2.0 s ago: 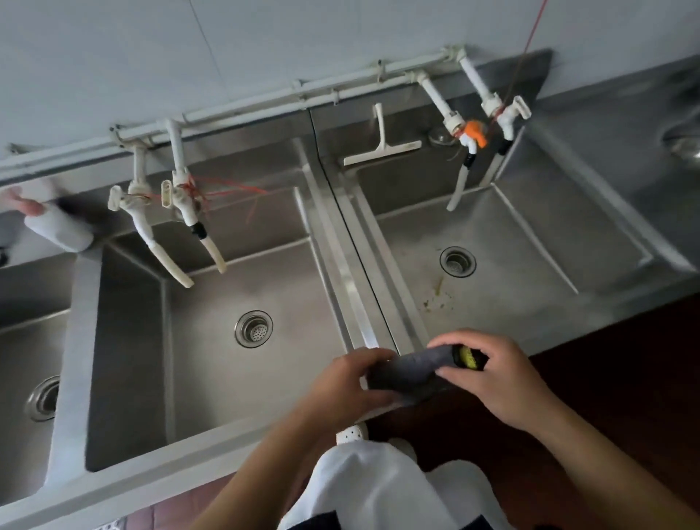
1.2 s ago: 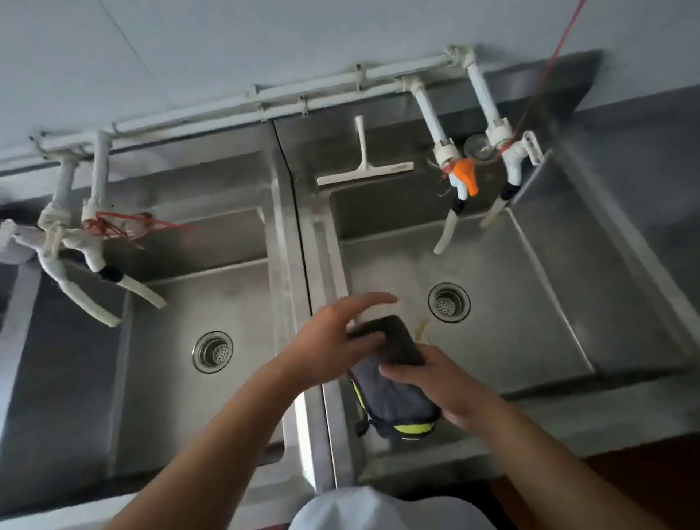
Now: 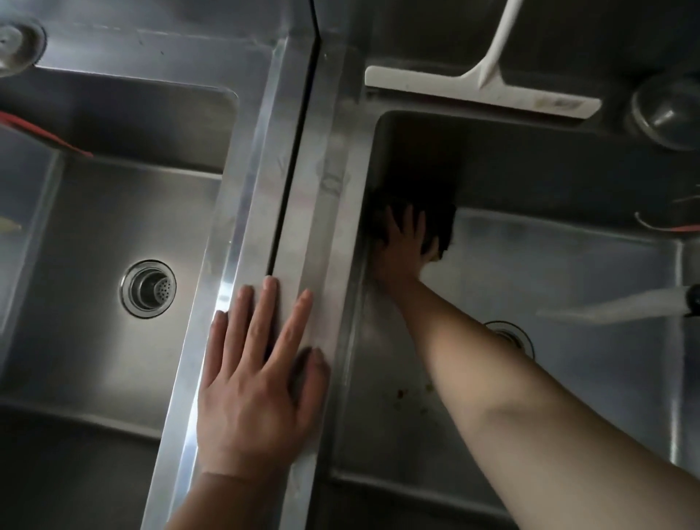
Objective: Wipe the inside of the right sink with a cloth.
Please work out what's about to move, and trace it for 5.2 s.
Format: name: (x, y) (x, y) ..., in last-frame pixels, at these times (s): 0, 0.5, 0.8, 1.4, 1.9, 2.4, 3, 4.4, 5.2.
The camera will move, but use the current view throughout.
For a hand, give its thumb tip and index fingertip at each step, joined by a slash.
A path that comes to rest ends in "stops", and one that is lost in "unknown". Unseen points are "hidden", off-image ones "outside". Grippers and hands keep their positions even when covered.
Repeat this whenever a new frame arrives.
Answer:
dark gray and yellow cloth: (416, 219) (389, 341) (439, 328) (456, 181) (477, 192) (410, 233) (358, 432) outside outside
left hand: (309, 351)/(297, 291) (312, 356)/(297, 293) (313, 355)/(299, 293) (310, 355)/(296, 290) (310, 351)/(298, 289) (308, 346)/(297, 285) (307, 350)/(298, 289) (309, 365)/(298, 297) outside
right hand: (377, 241)/(390, 209) (389, 398)/(366, 369) (442, 326)/(435, 315) (479, 181)/(464, 161) (511, 212)/(481, 192) (374, 256)/(377, 227) (386, 492)/(360, 482) outside outside

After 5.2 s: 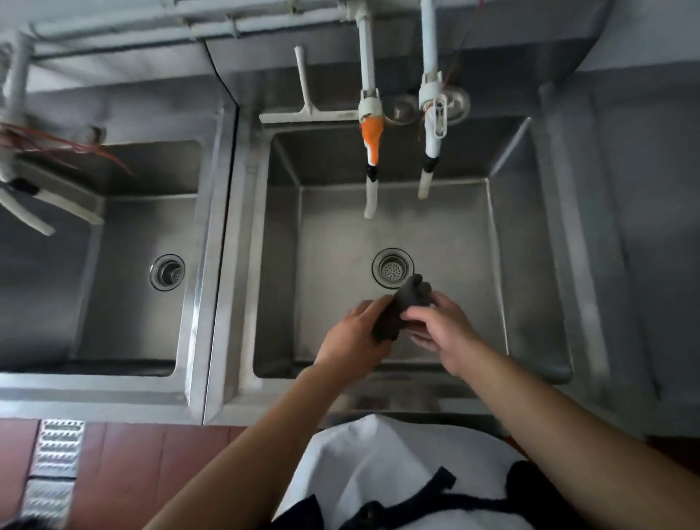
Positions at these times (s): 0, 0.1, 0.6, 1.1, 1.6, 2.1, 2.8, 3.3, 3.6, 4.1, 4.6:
dark gray and yellow cloth: (401, 306) (411, 305) (334, 320) (324, 322) (349, 324) (470, 297) (312, 264) (365, 237) (403, 246) (375, 242) (363, 207)
left hand: (391, 340)/(389, 295) (406, 336)/(397, 296) (329, 321)/(329, 313) (337, 338)/(320, 320) (371, 317)/(350, 324) (468, 287)/(460, 292) (318, 260)/(307, 257) (388, 232)/(371, 220) (425, 258)/(420, 243) (364, 227)/(370, 230) (375, 203)/(354, 206)
right hand: (400, 315)/(405, 300) (403, 313)/(409, 300) (470, 355)/(471, 347) (484, 332)/(487, 317) (546, 274)/(559, 233) (555, 273)/(561, 233) (441, 308)/(449, 278) (445, 307)/(467, 281) (458, 278)/(463, 255) (534, 221)/(545, 185) (537, 219)/(541, 190)

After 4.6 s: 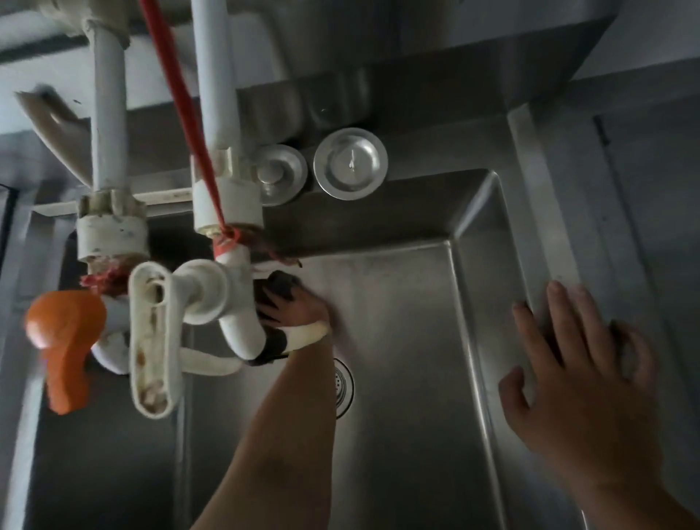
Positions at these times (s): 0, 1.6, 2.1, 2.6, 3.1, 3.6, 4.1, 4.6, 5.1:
dark gray and yellow cloth: (273, 295) hidden (423, 236) (416, 265) (431, 334) (460, 477) (388, 499) outside outside
right hand: (528, 363)/(529, 302) (534, 367)/(541, 289) (534, 366)/(542, 287) (534, 370)/(542, 290) (525, 370)/(539, 288) outside outside outside outside/(350, 518)

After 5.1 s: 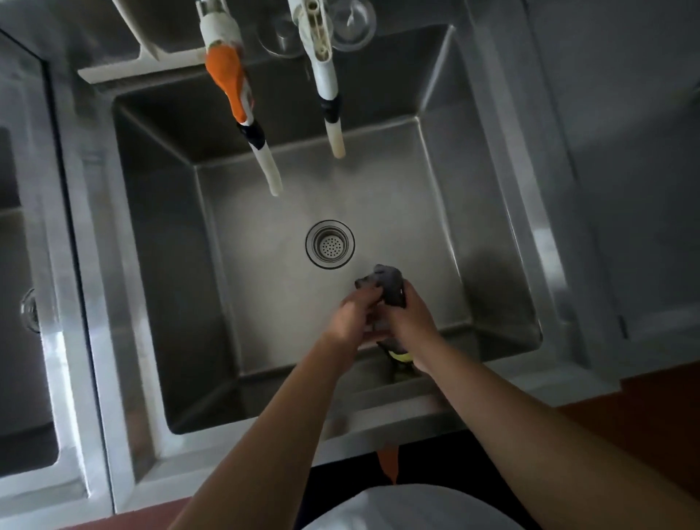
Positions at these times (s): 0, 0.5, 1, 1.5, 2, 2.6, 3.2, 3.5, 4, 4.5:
dark gray and yellow cloth: (388, 301) (438, 249) (348, 255) (400, 169) (381, 183) (406, 192) (346, 242) (366, 256) (380, 196) (376, 166)
left hand: (382, 294)/(392, 293) (283, 307)/(258, 288) stops
right hand: (369, 306)/(374, 281) (432, 257)/(442, 241) (328, 268)/(323, 249) (403, 181)/(407, 162) (364, 192)/(387, 166) (391, 193)/(412, 172) (342, 258)/(332, 237) (366, 255)/(362, 247) (376, 176)/(368, 169) (354, 168)/(375, 141)

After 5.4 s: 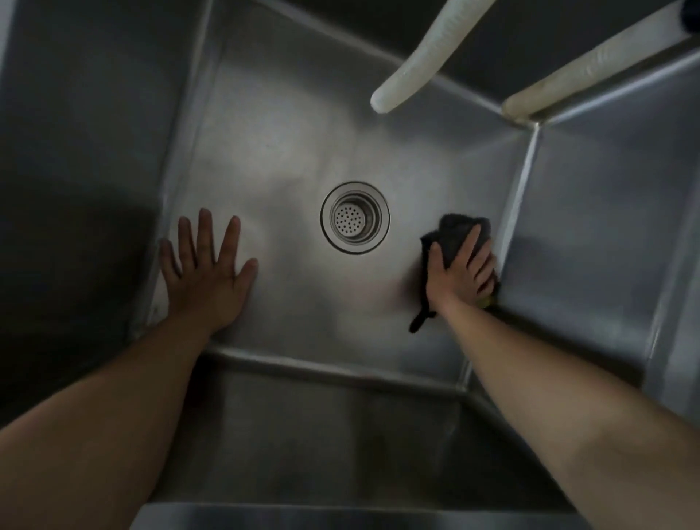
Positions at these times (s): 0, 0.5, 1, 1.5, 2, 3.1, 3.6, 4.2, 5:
dark gray and yellow cloth: (455, 257) (420, 242) (380, 225) (261, 263) (237, 315) (325, 329) outside outside outside
left hand: (254, 260)/(231, 219) (252, 261)/(230, 219) (252, 261)/(229, 220) (206, 407)/(209, 344) (139, 469)/(149, 429) (138, 451)/(142, 408) outside outside outside

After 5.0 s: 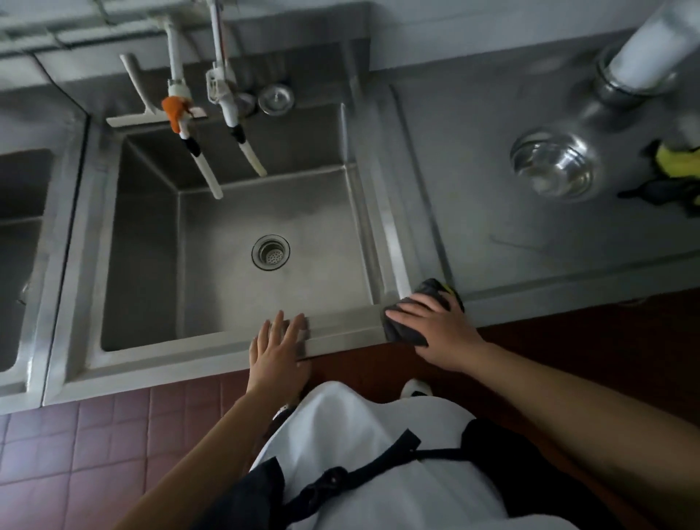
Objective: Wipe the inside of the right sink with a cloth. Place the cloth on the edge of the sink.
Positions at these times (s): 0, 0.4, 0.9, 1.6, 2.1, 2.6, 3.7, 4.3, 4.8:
dark gray and yellow cloth: (421, 313) (460, 314) (427, 284) (369, 320) (270, 327) (7, 392) outside outside outside
left hand: (302, 360)/(294, 311) (384, 335)/(373, 295) (402, 293)/(399, 274) (328, 315)/(324, 292) (223, 330)/(222, 302) outside outside outside outside
right hand: (413, 345)/(386, 312) (460, 314)/(438, 284) (451, 265)/(423, 258) (410, 294)/(390, 285) (307, 293)/(294, 292) (4, 358)/(18, 350) outside outside outside

